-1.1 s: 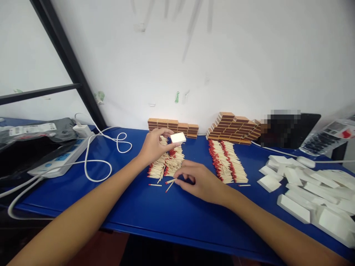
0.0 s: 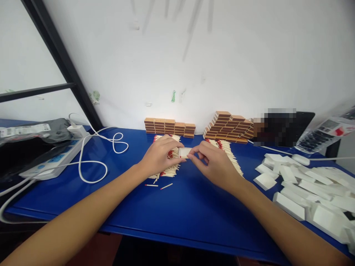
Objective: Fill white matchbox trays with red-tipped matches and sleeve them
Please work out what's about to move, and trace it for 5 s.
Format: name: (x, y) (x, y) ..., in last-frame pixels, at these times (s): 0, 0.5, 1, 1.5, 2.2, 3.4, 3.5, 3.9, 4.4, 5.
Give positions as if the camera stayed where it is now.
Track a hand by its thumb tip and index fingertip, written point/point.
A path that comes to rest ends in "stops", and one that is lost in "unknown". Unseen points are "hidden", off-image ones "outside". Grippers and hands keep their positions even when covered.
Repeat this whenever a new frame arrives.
white matchbox tray: (185, 152) (181, 146) (180, 146) (179, 146) (177, 144) (178, 145) (177, 147) (186, 153) (180, 145) (181, 147)
red-tipped match: (166, 186) (166, 184) (168, 179) (179, 167) (186, 169) (184, 170) (185, 172) (186, 156) hidden hidden
left hand: (186, 159)/(184, 148) (181, 153)/(178, 142) (180, 152)/(178, 142) (179, 153)/(177, 142) (177, 151)/(175, 140) (177, 152)/(176, 142) (177, 152)/(176, 142) (186, 161)/(184, 149) (179, 153)/(177, 141) (181, 155)/(179, 143)
right hand: (191, 155)/(190, 158) (172, 182)/(175, 185) (173, 178)/(175, 179) (185, 167)/(186, 170) (196, 168)/(199, 171) (191, 169)/(191, 172) (191, 168)/(192, 172) (193, 154)/(193, 156) (190, 164)/(192, 164) (177, 181)/(179, 184)

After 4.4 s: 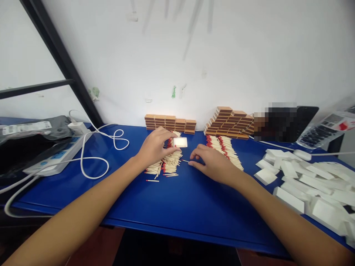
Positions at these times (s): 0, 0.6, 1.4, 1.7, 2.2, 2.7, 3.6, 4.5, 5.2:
white matchbox tray: (180, 142) (182, 144) (184, 146) (187, 150) (183, 144) (183, 146) (185, 147) (183, 144) (185, 146)
red-tipped match: hidden (171, 177) (186, 151) (188, 150) hidden hidden hidden hidden hidden
left hand: (180, 149)/(178, 138) (181, 152)/(180, 140) (183, 155)/(182, 143) (186, 159)/(185, 145) (181, 151)/(180, 140) (182, 153)/(181, 141) (183, 156)/(182, 142) (182, 152)/(180, 139) (184, 155)/(183, 141)
right hand: (191, 160)/(193, 160) (177, 177)/(179, 180) (193, 150)/(194, 152) (193, 149)/(194, 151) (178, 171)/(176, 169) (177, 176)/(177, 176) (196, 148)/(198, 150) (182, 168)/(180, 168) (177, 178)/(173, 178)

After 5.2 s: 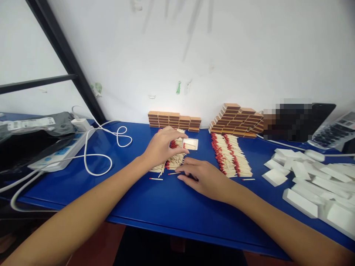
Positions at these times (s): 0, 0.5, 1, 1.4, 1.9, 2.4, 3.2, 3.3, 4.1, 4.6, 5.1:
red-tipped match: (174, 174) (174, 174) (174, 174) (174, 174) (174, 174) (174, 174) (174, 174) (174, 174) (174, 180) (193, 147) (200, 139)
right hand: (181, 176)/(177, 176) (181, 176)/(178, 178) (180, 177)/(176, 176) (180, 177)/(176, 176) (180, 178)/(176, 176) (180, 177)/(176, 176) (181, 177)/(176, 177) (181, 177)/(176, 177) (177, 178)/(181, 180) (198, 148)/(199, 149) (206, 140)/(207, 141)

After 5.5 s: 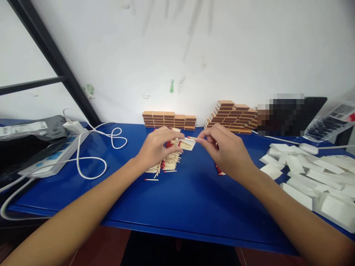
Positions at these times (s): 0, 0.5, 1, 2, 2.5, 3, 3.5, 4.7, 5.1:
left hand: (184, 152)/(186, 138) (183, 151)/(186, 137) (186, 153)/(185, 138) (186, 153)/(185, 138) (187, 153)/(184, 138) (188, 153)/(184, 138) (189, 156)/(188, 131) (185, 147)/(180, 130) (183, 145)/(178, 129)
right hand: (199, 139)/(200, 140) (200, 138)/(200, 140) (199, 139)/(199, 140) (199, 139)/(199, 141) (198, 139)/(199, 141) (198, 140)/(199, 141) (195, 143)/(197, 145) (189, 150)/(190, 152) (176, 173)/(174, 175)

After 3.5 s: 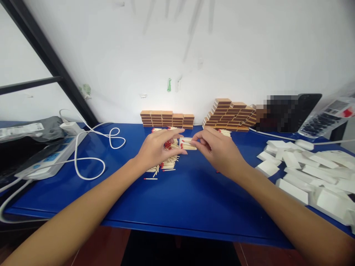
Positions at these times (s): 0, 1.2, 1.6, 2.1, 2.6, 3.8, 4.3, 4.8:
white matchbox tray: (188, 144) (182, 137) (181, 136) (182, 139) (183, 139) (181, 140) (184, 143) (187, 145)
red-tipped match: hidden (169, 170) (167, 171) (182, 142) (182, 143) (181, 146) (187, 140) (187, 143)
left hand: (187, 155)/(186, 130) (183, 146)/(178, 129) (181, 144)/(176, 128) (183, 147)/(179, 133) (184, 148)/(179, 134) (181, 147)/(177, 134) (185, 151)/(180, 138) (188, 154)/(183, 137)
right hand: (194, 142)/(195, 143) (188, 149)/(188, 151) (175, 172)/(173, 174) (190, 146)/(191, 148) (191, 144)/(189, 144) (188, 148)/(188, 150) (193, 141)/(194, 142) (193, 143)/(193, 145)

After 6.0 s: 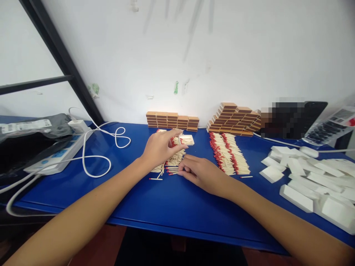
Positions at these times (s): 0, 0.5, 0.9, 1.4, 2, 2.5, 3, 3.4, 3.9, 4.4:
white matchbox tray: (186, 140) (187, 141) (186, 141) (186, 142) (191, 146) (186, 141) (187, 142) (193, 150) stops
small bunch of red-tipped matches: (174, 172) (174, 175) (175, 176) (176, 176) (191, 146) hidden hidden hidden hidden hidden
red-tipped match: hidden hidden hidden hidden (177, 173) (175, 174) (186, 153) (194, 147) stops
left hand: (186, 147)/(182, 133) (186, 148)/(183, 134) (186, 148)/(182, 133) (187, 149)/(183, 134) (191, 154)/(188, 138) (188, 147)/(183, 134) (188, 149)/(184, 135) (194, 158)/(191, 140) (195, 157)/(191, 139) (197, 158)/(192, 140)
right hand: (182, 172)/(183, 175) (180, 175)/(180, 176) (180, 175)/(181, 177) (183, 173)/(185, 176) (197, 147)/(196, 149) (182, 173)/(180, 175) (193, 155)/(194, 157) (199, 146)/(199, 150) stops

